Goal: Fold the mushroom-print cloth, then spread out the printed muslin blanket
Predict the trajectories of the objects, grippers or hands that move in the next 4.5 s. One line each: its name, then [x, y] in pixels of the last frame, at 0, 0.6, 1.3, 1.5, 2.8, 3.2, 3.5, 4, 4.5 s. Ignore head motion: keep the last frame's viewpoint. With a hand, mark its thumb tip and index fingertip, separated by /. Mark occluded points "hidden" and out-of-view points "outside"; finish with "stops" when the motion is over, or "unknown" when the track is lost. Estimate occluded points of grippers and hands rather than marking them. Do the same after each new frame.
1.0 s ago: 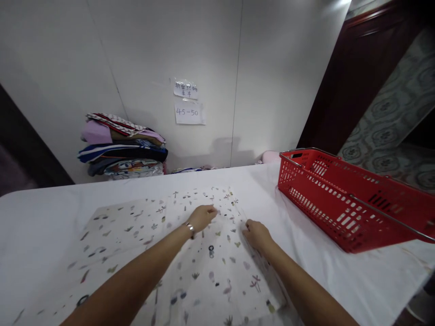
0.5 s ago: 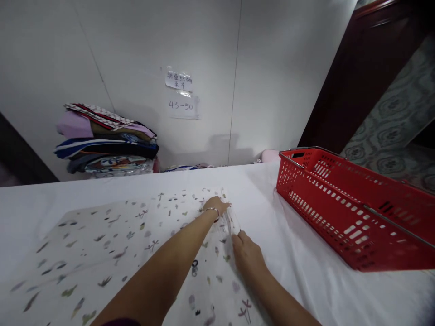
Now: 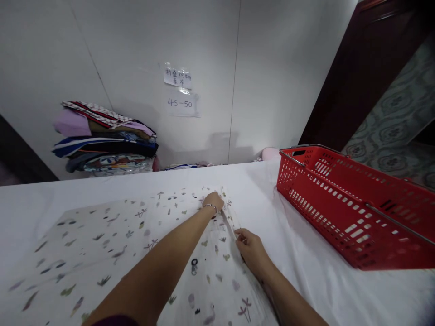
white printed muslin blanket: [143, 254] [143, 256] [146, 253] [147, 250] [148, 241] [149, 238] [150, 236] [153, 244] [153, 263]
left hand: [222, 201]/[219, 199] [221, 206]/[224, 205] [225, 202]/[228, 202] [228, 202]/[231, 202] [219, 187]/[217, 182] [221, 185]/[222, 185] [224, 184]/[224, 183] [207, 198]/[208, 195] unknown
right hand: [238, 241]/[233, 234] [240, 241]/[240, 243] [247, 238]/[245, 240] [251, 239]/[247, 239] [242, 238]/[238, 240] [241, 236]/[238, 237] [242, 236]/[240, 239] [244, 236]/[241, 236] [249, 248]/[245, 241]

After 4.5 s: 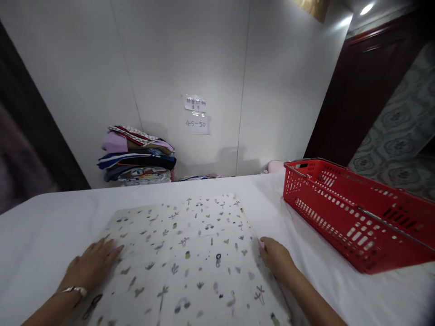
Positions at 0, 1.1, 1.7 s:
right hand: [260, 248]/[256, 243] [218, 237]/[222, 224] [228, 202]/[235, 197]

